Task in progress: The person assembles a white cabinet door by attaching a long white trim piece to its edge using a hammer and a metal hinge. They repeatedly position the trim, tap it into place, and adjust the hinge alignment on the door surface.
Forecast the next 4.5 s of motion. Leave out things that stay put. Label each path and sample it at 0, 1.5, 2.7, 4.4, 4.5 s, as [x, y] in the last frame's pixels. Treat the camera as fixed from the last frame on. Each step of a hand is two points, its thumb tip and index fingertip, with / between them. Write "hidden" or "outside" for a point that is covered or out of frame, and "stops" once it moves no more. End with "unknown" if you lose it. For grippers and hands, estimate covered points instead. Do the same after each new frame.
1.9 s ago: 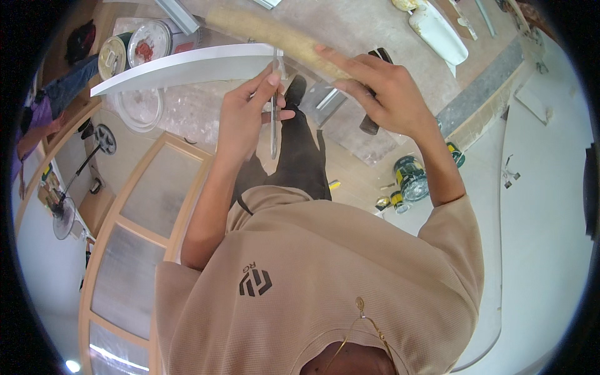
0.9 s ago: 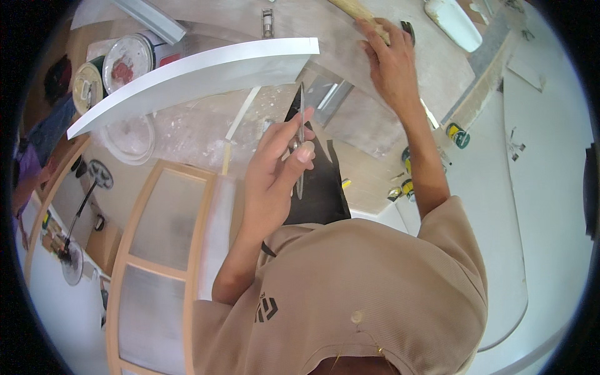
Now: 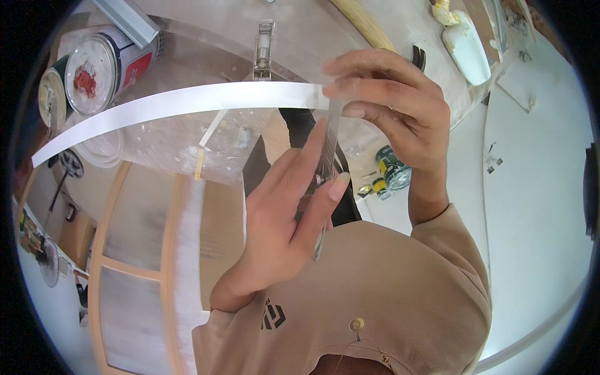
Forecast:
wooden-handled claw hammer: [377, 39] [377, 39] [376, 40] [346, 87] [360, 84]
metal utility knife: [326, 169] [329, 155] [305, 166] [320, 175] [321, 175]
left hand: [340, 184]/[323, 128] [338, 173]/[325, 121] [313, 162]/[293, 118] [328, 153]/[320, 114] [328, 154]/[321, 115]
right hand: [347, 108]/[331, 88] [384, 56]/[382, 31] [373, 52]/[387, 39] [403, 151]/[398, 95] [405, 150]/[406, 92]

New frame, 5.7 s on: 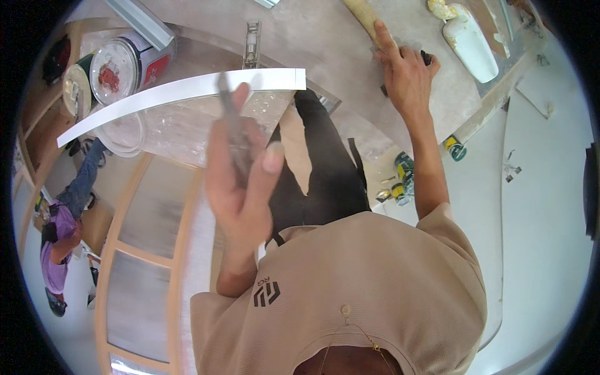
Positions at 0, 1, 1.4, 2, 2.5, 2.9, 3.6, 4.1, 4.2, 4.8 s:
wooden-handled claw hammer: [380, 36] [387, 41] [387, 41] [387, 41] [387, 41] [387, 41] [387, 41] [387, 41] [376, 25] [389, 175]
metal utility knife: [236, 136] [200, 100] [200, 103] [254, 127] [371, 48] [331, 26] [331, 20] stops
white cabinet door with hinges: [178, 94] [179, 91] [179, 88] [180, 85] [180, 85] [179, 87] [180, 84] [168, 87] [168, 87] [151, 143]
small white trim offcut: [301, 79] [298, 72] [322, 41] [349, 12] stops
left hand: [273, 145]/[249, 98] [242, 78]/[220, 70] [240, 79]/[219, 69] [240, 129]/[270, 86] [304, 97]/[263, 60] [300, 69]/[282, 63] [304, 62]/[283, 58] [283, 87]/[293, 68] [272, 89]/[277, 66] [237, 119]/[217, 104]
right hand: [382, 52]/[376, 25] [313, 70]/[305, 67] outside [316, 143]/[319, 94] [368, 74]/[376, 69] [329, 42]/[339, 36] [333, 35]/[345, 27] [372, 41]/[386, 23] [378, 47]/[395, 28] [350, 211]/[384, 199]

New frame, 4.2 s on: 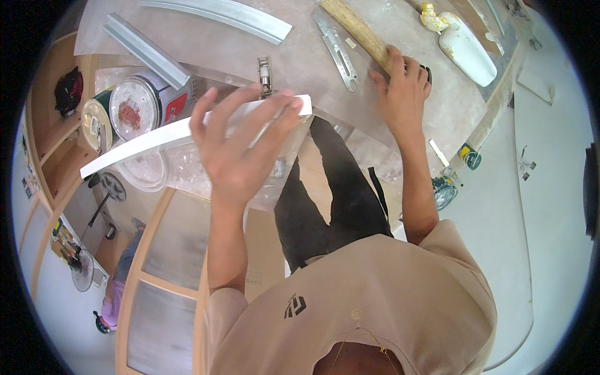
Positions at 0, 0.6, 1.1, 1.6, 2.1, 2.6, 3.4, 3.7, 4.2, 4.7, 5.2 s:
wooden-handled claw hammer: [377, 51] [406, 196] [359, 216] [400, 189] [414, 69] [414, 76] stops
white cabinet door with hinges: [190, 129] [180, 181] [179, 202] [188, 207] [201, 167] [218, 175] [166, 211] [156, 199] [174, 185] [150, 210] [204, 223]
left hand: [290, 126]/[294, 105] [260, 156]/[241, 143] [268, 163]/[247, 153] [261, 170]/[237, 149] [197, 181]/[184, 161] [221, 170]/[208, 154] [101, 209]/[101, 185] [117, 203]/[113, 191] [117, 204]/[116, 197] [110, 203]/[106, 194] [220, 207]/[209, 187]
right hand: [382, 72]/[395, 51] [373, 234]/[403, 219] [340, 231]/[361, 209] [380, 211]/[411, 186] [413, 89]/[415, 64] [300, 176]/[308, 146] [344, 179]/[334, 164] [380, 178]/[362, 158] [402, 177]/[389, 153] [373, 176]/[364, 168] [331, 207]/[317, 164]

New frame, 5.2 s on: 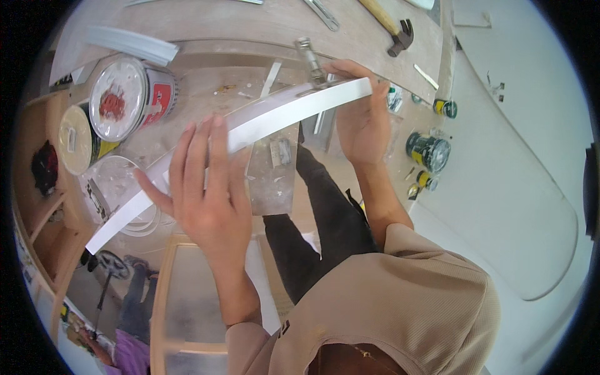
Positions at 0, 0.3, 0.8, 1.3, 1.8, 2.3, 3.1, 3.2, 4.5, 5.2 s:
white cabinet door with hinges: [230, 141] [249, 130] [266, 122] [269, 118] [268, 128] [254, 186] [270, 209] [281, 208] [200, 182] [197, 165]
left hand: [241, 156]/[224, 123] [243, 149]/[216, 134] [228, 154]/[208, 142] [224, 151]/[202, 141] [222, 177]/[201, 157] [140, 299]/[150, 263] [183, 337]/[172, 308] [185, 343]/[172, 312] [119, 279]/[114, 265] [152, 243]/[141, 234]
right hand: [380, 86]/[344, 60] [332, 103]/[326, 73] [345, 85]/[318, 80] [370, 92]/[348, 80] [346, 120]/[343, 90] [323, 137]/[316, 138] [381, 177]/[370, 160] [403, 178]/[393, 159] [357, 109]/[344, 71] [292, 93]/[284, 74]

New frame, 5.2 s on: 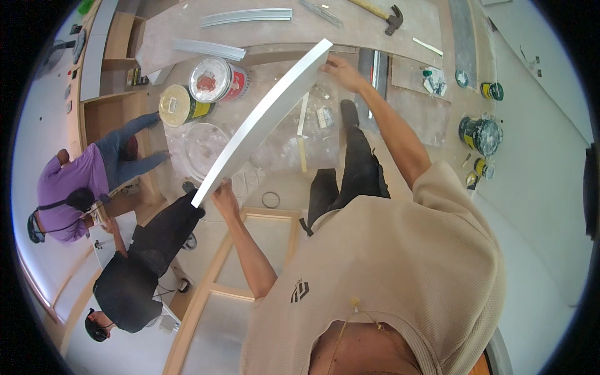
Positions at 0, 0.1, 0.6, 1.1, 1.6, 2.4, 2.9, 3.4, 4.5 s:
wooden-handled claw hammer: [377, 11] [377, 11] [377, 11] [377, 11] [377, 11] [377, 11] [377, 11] [371, 24] [326, 96]
white cabinet door with hinges: [262, 120] [261, 121] [243, 124] [256, 131] [256, 116] [263, 128] [267, 135] [272, 135] [273, 137]
left hand: [225, 179]/[216, 174] [218, 185]/[210, 182] [143, 204]/[148, 191] [147, 182]/[154, 174] [195, 180]/[193, 179] [218, 193]/[205, 184] [245, 171]/[236, 165] [253, 168]/[242, 163] [261, 161]/[251, 158]
right hand: [319, 70]/[314, 60] [317, 67]/[311, 58] outside outside [333, 58]/[333, 46] [315, 91]/[312, 80] [363, 24]/[368, 9] [382, 45]/[384, 36] [357, 117]/[343, 90]

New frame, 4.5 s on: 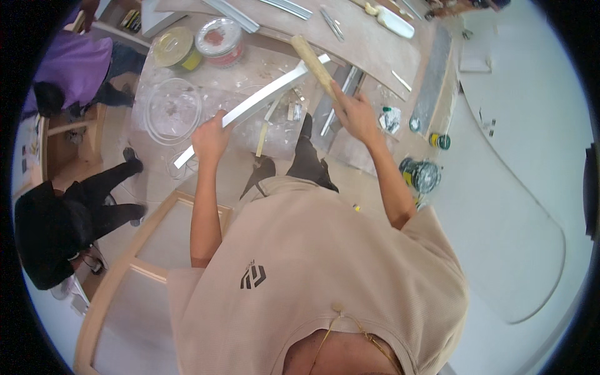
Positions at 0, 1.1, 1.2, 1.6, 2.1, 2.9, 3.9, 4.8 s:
wooden-handled claw hammer: [324, 79] [300, 84] [298, 86] [228, 135] [189, 162] [191, 160] [225, 124] [276, 86]
white cabinet door with hinges: [255, 103] [249, 106] [249, 107] [250, 105] [250, 107] [252, 102] [232, 116] [239, 107]
left hand: [234, 121]/[225, 116] [195, 151]/[189, 143] [196, 151]/[189, 143] [197, 147]/[190, 139] [197, 147]/[191, 138] [199, 149]/[193, 139] [198, 142]/[194, 135] [226, 116]/[231, 108]
right hand: [337, 108]/[337, 81] [318, 111]/[313, 86] [317, 111]/[311, 88] [260, 149]/[239, 130] [225, 170]/[201, 157] [226, 167]/[202, 154] [252, 143]/[232, 125] [290, 117]/[286, 90]

